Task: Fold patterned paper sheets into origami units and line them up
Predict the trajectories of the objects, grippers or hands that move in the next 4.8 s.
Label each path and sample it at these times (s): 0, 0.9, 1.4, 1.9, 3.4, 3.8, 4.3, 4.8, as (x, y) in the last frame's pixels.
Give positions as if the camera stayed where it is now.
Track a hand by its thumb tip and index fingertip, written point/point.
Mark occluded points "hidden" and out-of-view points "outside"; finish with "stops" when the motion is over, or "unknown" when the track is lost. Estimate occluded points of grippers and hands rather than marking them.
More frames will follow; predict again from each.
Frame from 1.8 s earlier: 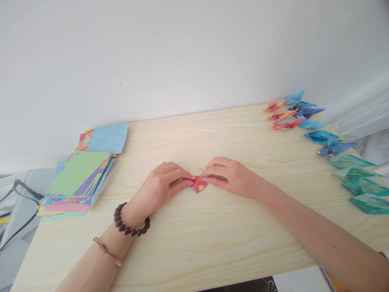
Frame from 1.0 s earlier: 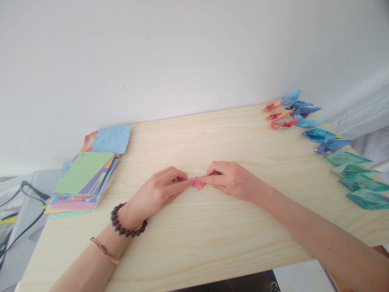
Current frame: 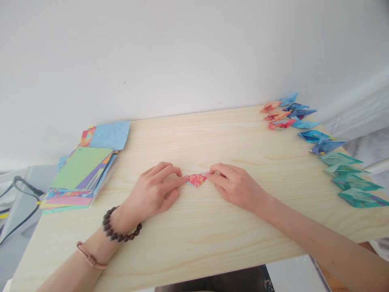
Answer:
red patterned origami paper: (198, 179) (195, 177) (192, 178) (191, 174) (190, 176) (190, 178) (191, 183) (188, 184)
left hand: (178, 186)/(189, 181) (193, 182)/(190, 176) (189, 179)/(188, 177) (194, 183)/(198, 177) (193, 181)/(192, 176) (192, 180)/(193, 182) (188, 180)/(194, 192) (193, 192)/(191, 204)
right hand: (217, 181)/(208, 181) (201, 178)/(200, 174) (198, 179)/(198, 183) (199, 177)/(202, 184) (200, 179)/(210, 191) (200, 179)/(217, 188) (200, 184)/(217, 191) (199, 190)/(215, 194)

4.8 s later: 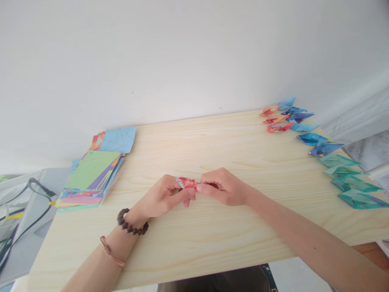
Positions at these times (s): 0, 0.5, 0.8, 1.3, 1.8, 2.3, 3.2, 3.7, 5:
red patterned origami paper: (190, 184) (191, 186) (190, 184) (196, 178) (196, 185) (193, 175) (194, 177) (194, 172) (199, 177)
left hand: (195, 191)/(193, 203) (197, 195)/(193, 207) (195, 191)/(189, 206) (191, 176)/(193, 174) (193, 184)/(195, 187) (191, 182)/(191, 163) (189, 182)/(190, 175) (191, 182)/(187, 164) (193, 180)/(194, 167)
right hand: (200, 190)/(216, 194) (201, 189)/(214, 197) (201, 187)/(214, 197) (202, 187)/(219, 189) (202, 184)/(212, 191) (204, 175)/(208, 186) (203, 178)/(204, 178) (203, 182)/(204, 169) (202, 173)/(198, 171)

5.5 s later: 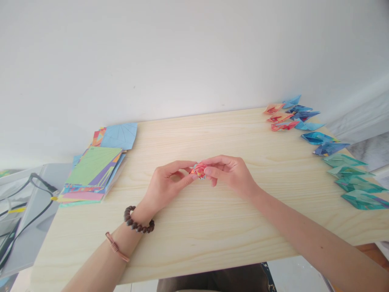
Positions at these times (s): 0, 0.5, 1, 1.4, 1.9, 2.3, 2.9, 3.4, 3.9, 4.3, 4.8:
red patterned origami paper: (199, 170) (198, 173) (198, 175) (196, 172) (197, 175) (196, 174) (204, 176) (205, 178) (203, 178) stops
left hand: (196, 176)/(196, 166) (198, 179)/(201, 175) (197, 176)/(199, 176) (199, 177)/(200, 172) (201, 181)/(196, 164) (203, 180)/(200, 165) (198, 175)/(196, 169) (199, 182)/(200, 177) (200, 184)/(199, 178) (200, 184)/(199, 173) (199, 185)/(200, 173)
right hand: (207, 171)/(202, 165) (203, 174)/(202, 171) (202, 175)/(201, 173) (202, 170)/(202, 169) (201, 170)/(200, 171) (202, 170)/(202, 171) (206, 168)/(209, 172) (205, 173)/(209, 173) (203, 175)/(209, 178) (208, 176)/(204, 173) (204, 179)/(204, 177)

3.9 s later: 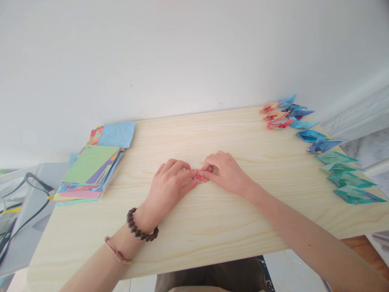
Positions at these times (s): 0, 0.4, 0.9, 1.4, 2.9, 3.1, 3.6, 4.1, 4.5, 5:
red patterned origami paper: (200, 175) (200, 175) (198, 175) (199, 174) (194, 157) (198, 157) (197, 165) (198, 165) (196, 157) (199, 158)
left hand: (197, 181)/(196, 175) (197, 181)/(196, 170) (196, 182)/(197, 171) (195, 180)/(197, 170) (196, 158)/(194, 157) (198, 159)/(200, 158) (194, 162)/(198, 166) (195, 161)/(201, 164) (184, 151)/(189, 151) (192, 160)/(193, 156)
right hand: (201, 172)/(206, 175) (205, 173)/(201, 170) (201, 176)/(201, 174) (201, 175)/(199, 174) (203, 154)/(199, 153) (204, 154)/(200, 155) (201, 165)/(200, 164) (203, 163)/(203, 164) (209, 152)/(208, 154) (211, 153)/(209, 154)

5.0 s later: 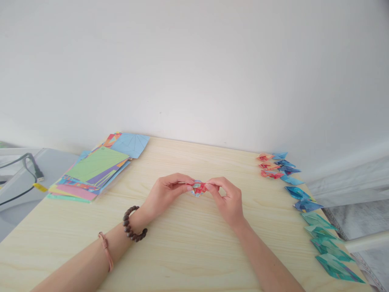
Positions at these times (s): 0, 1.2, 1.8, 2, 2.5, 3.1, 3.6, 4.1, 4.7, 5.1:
red patterned origami paper: (198, 187) (195, 184) (194, 188) (193, 187) (193, 189) (194, 191) (196, 191) (198, 194) (195, 198) (195, 197)
left hand: (192, 188)/(194, 184) (192, 190)/(191, 185) (192, 190)/(191, 180) (193, 190)/(192, 178) (194, 190)/(195, 190) (195, 199)/(193, 202) (190, 190)/(197, 196) (191, 195)/(194, 210) (191, 201)/(188, 210) (193, 205)/(193, 204)
right hand: (210, 186)/(208, 187) (212, 187)/(210, 184) (200, 192)/(203, 185) (200, 192)/(202, 185) (198, 194)/(201, 189) (199, 197)/(200, 193) (203, 191)/(200, 200) (208, 189)/(201, 203) (201, 202)/(209, 213) (203, 203)/(209, 212)

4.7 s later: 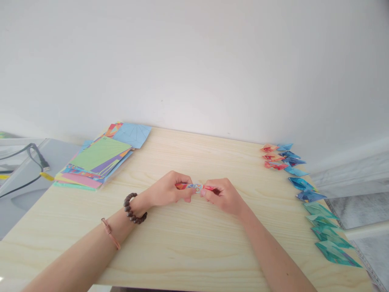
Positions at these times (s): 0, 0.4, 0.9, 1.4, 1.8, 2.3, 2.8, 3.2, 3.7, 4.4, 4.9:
left hand: (195, 190)/(191, 198) (197, 193)/(196, 193) (193, 190)/(193, 190) (195, 195)/(194, 193) (193, 197)/(193, 195) (190, 196)/(191, 195) (189, 193)/(189, 192) (196, 195)/(196, 191) (195, 193)/(195, 192) (189, 189)/(188, 193) (194, 194)/(200, 192)
right hand: (204, 191)/(212, 201) (206, 192)/(212, 200) (206, 194)/(209, 197) (208, 196)/(213, 199) (203, 196)/(203, 195) (207, 198)/(204, 197) (212, 199)/(211, 197) (210, 200)/(209, 199) (203, 195)/(201, 197) (211, 194)/(211, 196) (207, 192)/(208, 191)

